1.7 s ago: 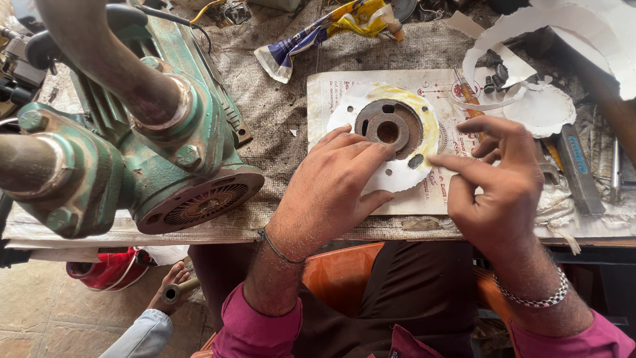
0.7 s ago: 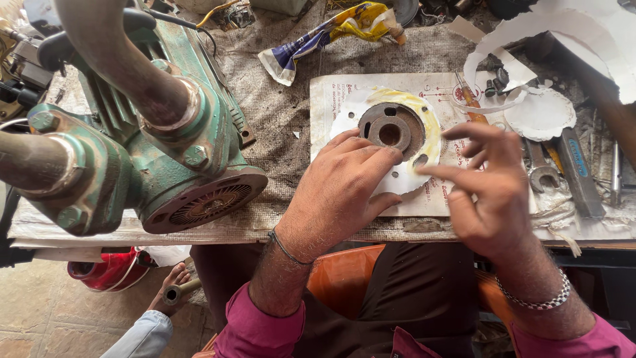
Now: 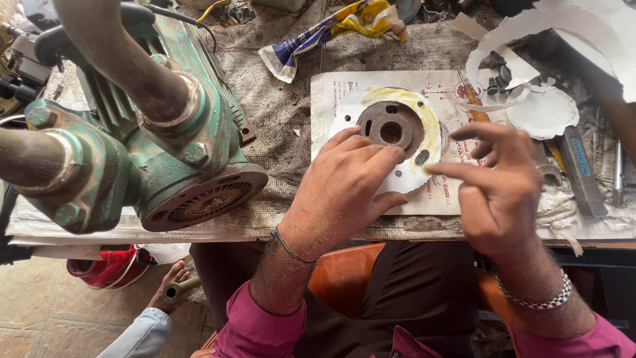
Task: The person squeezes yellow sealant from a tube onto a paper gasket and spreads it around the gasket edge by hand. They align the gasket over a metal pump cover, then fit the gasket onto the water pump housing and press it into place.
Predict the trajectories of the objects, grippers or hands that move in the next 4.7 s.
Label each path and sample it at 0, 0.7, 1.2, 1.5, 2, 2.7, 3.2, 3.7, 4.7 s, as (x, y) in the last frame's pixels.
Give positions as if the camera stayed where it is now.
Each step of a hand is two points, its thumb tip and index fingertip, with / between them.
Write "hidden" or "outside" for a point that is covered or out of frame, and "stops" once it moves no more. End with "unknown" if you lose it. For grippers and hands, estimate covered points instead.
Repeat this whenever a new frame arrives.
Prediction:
left hand: (400, 205)/(401, 157) (407, 207)/(404, 152) (382, 204)/(389, 159) (384, 205)/(389, 160) (389, 206)/(392, 159) (398, 209)/(399, 149) (401, 213)/(399, 139) (384, 210)/(386, 136) (387, 209)/(389, 136)
right hand: (469, 182)/(428, 161) (473, 181)/(430, 158) (460, 183)/(429, 147) (458, 185)/(422, 152) (452, 194)/(412, 166) (458, 188)/(422, 158) (456, 188)/(417, 159) (453, 188)/(418, 155) (455, 192)/(418, 168)

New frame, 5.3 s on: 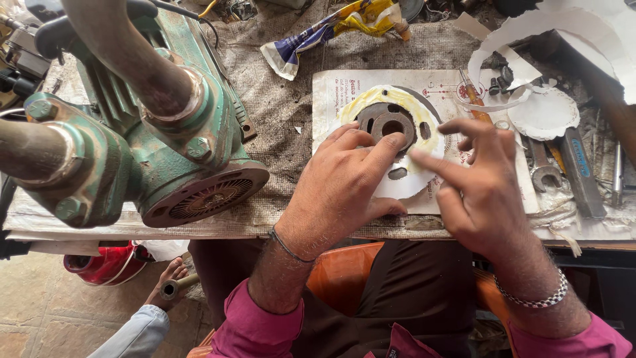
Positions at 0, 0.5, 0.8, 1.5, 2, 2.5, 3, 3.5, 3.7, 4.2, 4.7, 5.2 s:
left hand: (402, 215)/(402, 136) (387, 207)/(394, 137) (393, 209)/(398, 136) (393, 204)/(396, 136) (382, 200)/(387, 131) (382, 200)/(389, 131) (382, 199)/(390, 131) (383, 199)/(386, 129) (385, 199)/(387, 127) stops
right hand: (454, 189)/(418, 158) (455, 188)/(415, 157) (462, 184)/(421, 158) (449, 197)/(416, 161) (435, 205)/(401, 172) (439, 188)/(420, 167) (433, 194)/(413, 161) (444, 192)/(419, 167) (451, 181)/(431, 163) (467, 177)/(439, 152) (460, 156)/(444, 131) (461, 161)/(434, 140)

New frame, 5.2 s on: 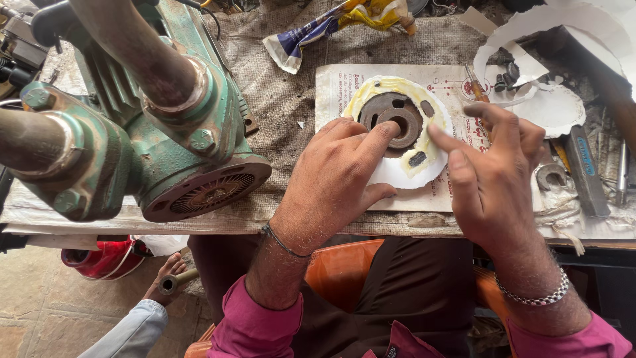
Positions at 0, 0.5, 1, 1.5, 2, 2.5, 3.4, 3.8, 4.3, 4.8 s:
left hand: (389, 193)/(393, 125) (391, 192)/(395, 125) (391, 192)/(395, 125) (419, 195)/(411, 128) (392, 198)/(402, 135) (391, 189)/(397, 132) (423, 180)/(386, 106) (327, 108)/(317, 76) (304, 101)/(316, 76) (301, 102)/(312, 79)
right hand: (464, 158)/(436, 137) (453, 164)/(428, 151) (467, 159)/(439, 146) (483, 154)/(447, 136) (459, 162)/(426, 149) (453, 165)/(428, 149) (438, 143)/(448, 100) (406, 166)/(435, 98) (445, 193)/(443, 115) (416, 230)/(424, 159)

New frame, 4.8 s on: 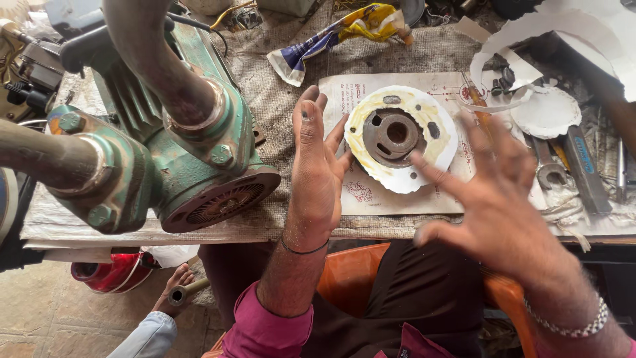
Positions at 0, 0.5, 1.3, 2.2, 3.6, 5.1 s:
left hand: (301, 114)/(312, 90) (302, 113)/(314, 88) (302, 111)/(315, 90) (298, 109)/(312, 89) (301, 110)/(319, 91) (299, 110)/(327, 93)
right hand: (419, 233)/(424, 164) (382, 252)/(395, 165) (369, 203)/(363, 126) (413, 219)/(372, 158) (370, 247)/(403, 165) (361, 224)/(359, 143)

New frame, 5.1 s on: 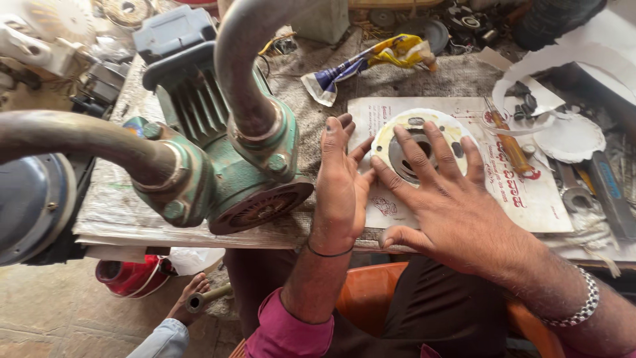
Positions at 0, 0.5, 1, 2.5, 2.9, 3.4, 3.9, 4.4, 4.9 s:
right hand: (380, 240)/(380, 162) (377, 233)/(375, 157) (385, 195)/(391, 127) (476, 225)/(465, 161) (466, 264)/(448, 186) (391, 268)/(395, 180) (438, 253)/(425, 182) (455, 197)/(456, 136) (394, 204)/(388, 138)

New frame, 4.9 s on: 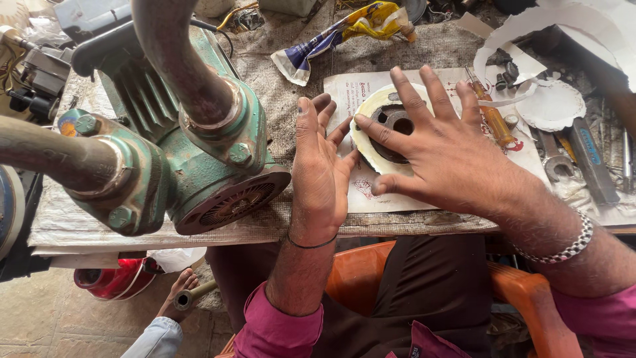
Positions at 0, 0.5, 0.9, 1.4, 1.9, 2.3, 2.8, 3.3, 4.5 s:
green water pump with pipes: (191, 140) (191, 140) (191, 140) (191, 140) (191, 140) (191, 140) (191, 140) (218, 135) (237, 127)
left hand: (296, 111)/(327, 95) (300, 112)/(330, 96) (313, 109)/(330, 89) (144, 275)/(144, 204) (76, 220)/(73, 176) (60, 211)/(67, 165) (61, 198)/(73, 161) (242, 204)/(120, 112) (126, 244)/(166, 95)
right hand: (376, 185)/(366, 116) (422, 201)/(437, 119) (396, 239)/(391, 147) (377, 215)/(337, 163) (354, 175)/(295, 179) (385, 153)/(324, 141) (357, 151)/(308, 177) (363, 230)/(340, 165) (307, 230)/(337, 145)

